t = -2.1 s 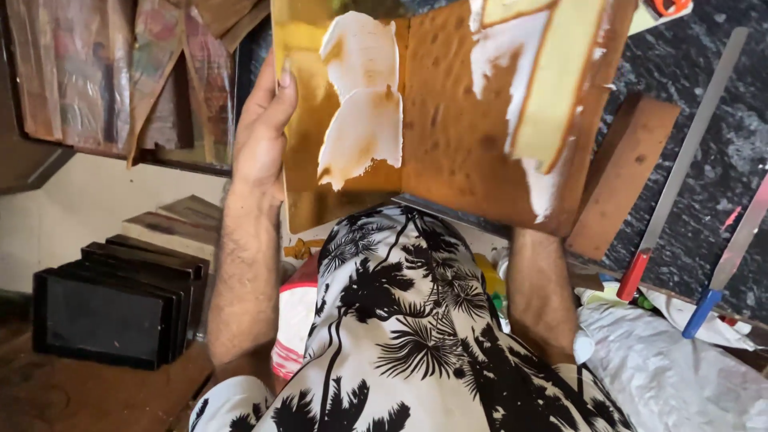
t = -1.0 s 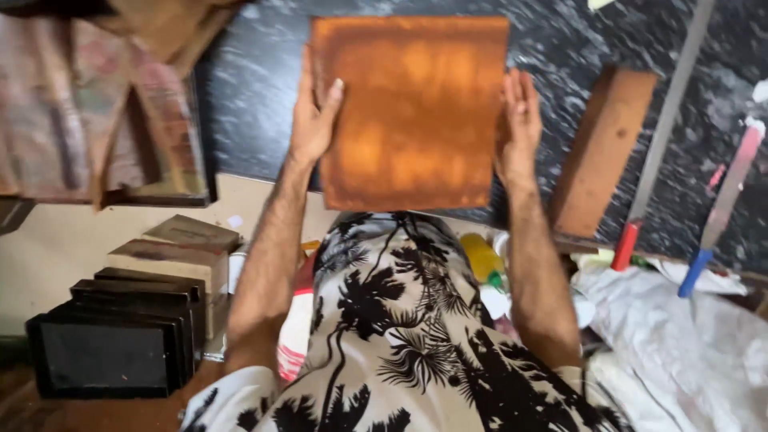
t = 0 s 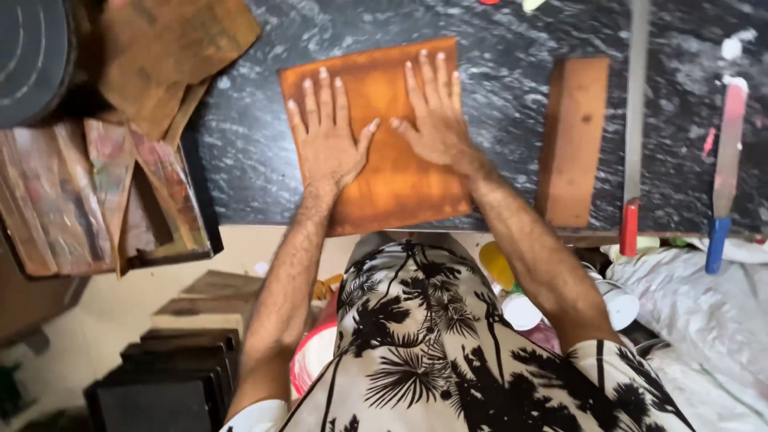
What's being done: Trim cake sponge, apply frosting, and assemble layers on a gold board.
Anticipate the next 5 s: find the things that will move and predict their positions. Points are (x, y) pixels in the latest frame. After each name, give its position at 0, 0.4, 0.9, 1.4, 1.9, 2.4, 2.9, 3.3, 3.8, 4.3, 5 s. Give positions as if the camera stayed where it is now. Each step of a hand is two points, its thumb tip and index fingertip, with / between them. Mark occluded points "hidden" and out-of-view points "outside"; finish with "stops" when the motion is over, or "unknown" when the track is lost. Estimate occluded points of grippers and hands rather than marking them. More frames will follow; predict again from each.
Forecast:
square brown-topped sponge cake: (379, 138) (327, 147) (360, 169) (354, 142) (364, 163) (345, 189) (314, 187) (273, 154) (359, 118) (334, 190) (70, 277)
gold cake board: hidden hidden hidden (313, 105) (317, 141) (321, 170) (325, 147) (322, 126) hidden hidden (294, 143)
long sponge cake strip: (574, 142) (574, 142) (574, 142) (574, 142) (574, 142) (574, 142) (574, 142) (574, 142) (574, 142) (574, 142) (502, 180)
left hand: (378, 123)/(337, 77) (436, 114)/(404, 58) (303, 78)/(281, 70) (341, 212)/(298, 146) (339, 194)/(311, 140) (337, 200)/(316, 149) (334, 193)/(311, 148) (335, 191)/(312, 153) (386, 174)/(365, 123) (416, 189)/(384, 133) (174, 135)/(144, 129)
right hand: (392, 121)/(417, 60) (481, 194)/(480, 184) (455, 203)/(439, 210) (466, 170)/(481, 137) (431, 208)/(442, 200) (389, 217)/(376, 207) (376, 201)/(379, 197) (402, 113)/(427, 94) (399, 140)/(447, 109) (483, 134)/(556, 99) (538, 147)/(573, 117)

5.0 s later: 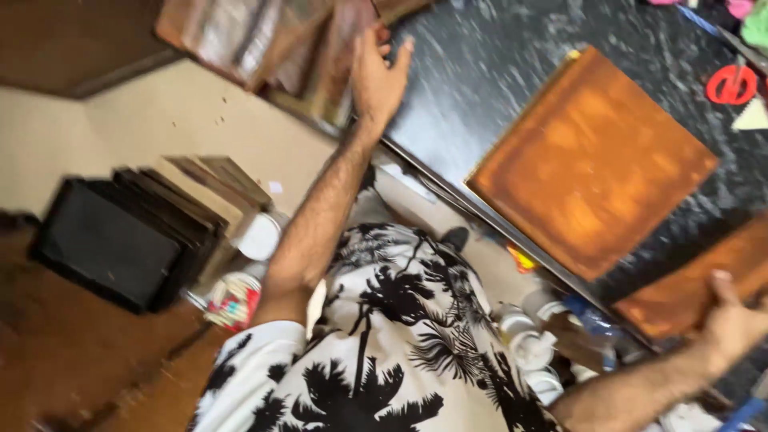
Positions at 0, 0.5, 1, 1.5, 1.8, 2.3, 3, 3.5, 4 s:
long sponge cake strip: (696, 286) (576, 252) (557, 194) (421, 89) (386, 76) (339, 49) outside outside (280, 14)
brown paper sheet: hidden (475, 31) (405, 63) (332, 47) (321, 42) (417, 77) (331, 10) outside (317, 42)
black tray of wrapped sponge strips: (276, 48) (276, 48) (276, 48) (276, 48) (276, 48) (276, 48) (276, 48) (276, 48) (282, 33)
left hand: (419, 49)/(393, 25) (471, 27)/(454, 13) (398, 62)/(412, 50) (272, 56)/(279, 42) (290, 63)/(289, 45) (416, 142)/(418, 107) (364, 78)/(372, 47) (286, 82)/(258, 14) outside
right hand: (707, 273)/(758, 268) (632, 293)/(624, 259) (604, 249)/(595, 213) (482, 125)/(497, 105) (414, 81)/(447, 65) (430, 78)/(453, 65) (360, 93)/(391, 47) (321, 49)/(361, 22) (356, 104)/(370, 113)

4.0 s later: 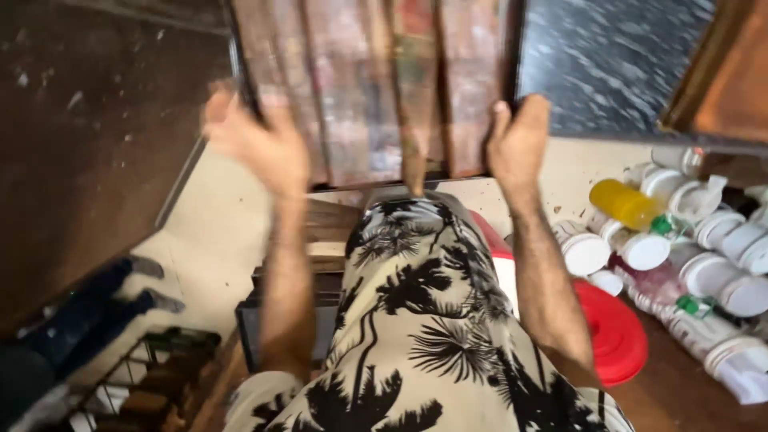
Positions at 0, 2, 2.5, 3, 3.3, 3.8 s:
long sponge cake strip: (470, 84) (515, 136) hidden hidden hidden hidden
brown paper sheet: (470, 78) (518, 135) hidden hidden hidden hidden
black tray of wrapped sponge strips: (378, 86) (499, 121) (477, 116) (506, 98) hidden hidden
right hand: (504, 106)/(521, 104) (515, 147)/(518, 144) (489, 109)/(492, 112) (506, 96)/(507, 109) (590, 155)/(596, 156) outside

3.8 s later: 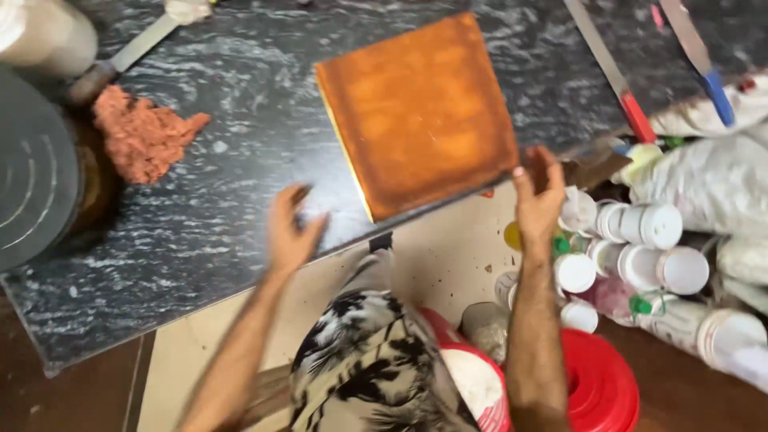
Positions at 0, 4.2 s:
long red-handled serrated knife: (606, 62) (435, 142)
right hand: (518, 169)/(537, 147) (447, 161)/(446, 174)

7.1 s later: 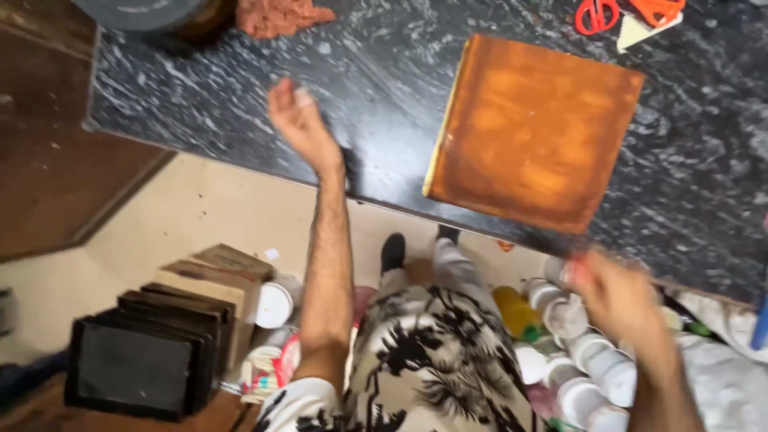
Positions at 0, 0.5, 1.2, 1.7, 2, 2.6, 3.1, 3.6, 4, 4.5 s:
square brown-topped sponge cake: (534, 132) (490, 113) (496, 115) (396, 98) (362, 101) (322, 97) stops
pale yellow square sponge layer: hidden hidden hidden (585, 142) (585, 142) (556, 130) (540, 95) (602, 127) (562, 124) (636, 118)
long red-handled serrated knife: (578, 262) (448, 3) stops
blue-handled palette knife: (762, 318) (762, 318) (762, 318) (762, 318) (762, 318) (762, 318) (762, 318) (762, 318) outside outside
left hand: (311, 99)/(280, 85) (445, 114)/(403, 55) (449, 103)/(411, 54) (353, 101)/(332, 66) (348, 87)/(326, 61) (524, 122)/(522, 91) (519, 111)/(519, 87) (630, 107)/(636, 72) (655, 170)/(652, 108) (759, 159)/(734, 111)
right hand: (569, 272)/(569, 266) (600, 76)/(640, 36) (553, 128)/(605, 102) (493, 143)/(488, 125) (461, 110)/(464, 90) (662, 87)/(673, 81) (659, 51)/(661, 57) (634, 262)/(654, 236) outside outside

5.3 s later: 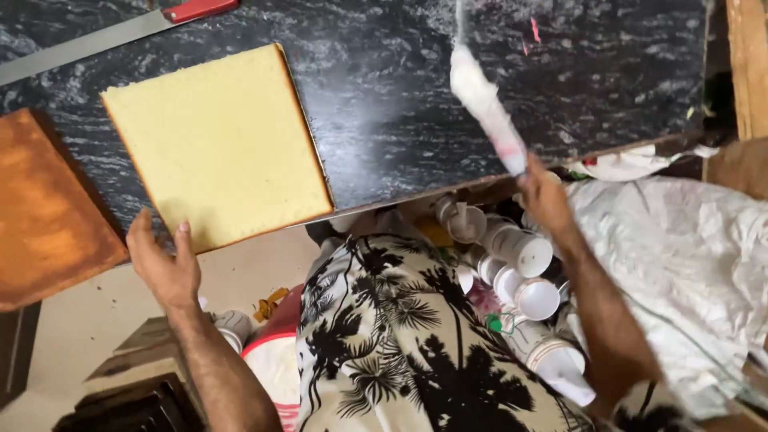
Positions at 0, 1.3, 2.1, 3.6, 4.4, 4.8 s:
pale yellow square sponge layer: (216, 150) (231, 185) (226, 119) (194, 119) (177, 116) (201, 110)
blue-handled palette knife: (490, 114) (485, 4) (520, 160) (440, 107) (567, 125) (416, 124)
left hand: (184, 224)/(146, 210) (177, 239)/(150, 228) (162, 169)/(131, 141) (151, 182)/(108, 157) (132, 182)/(97, 158) (153, 166)/(117, 140)
right hand: (528, 175)/(524, 152) (498, 17)/(484, 6) (527, 198)/(517, 171) (443, 168)/(448, 133) (558, 158)/(576, 138) (420, 173)/(422, 155)

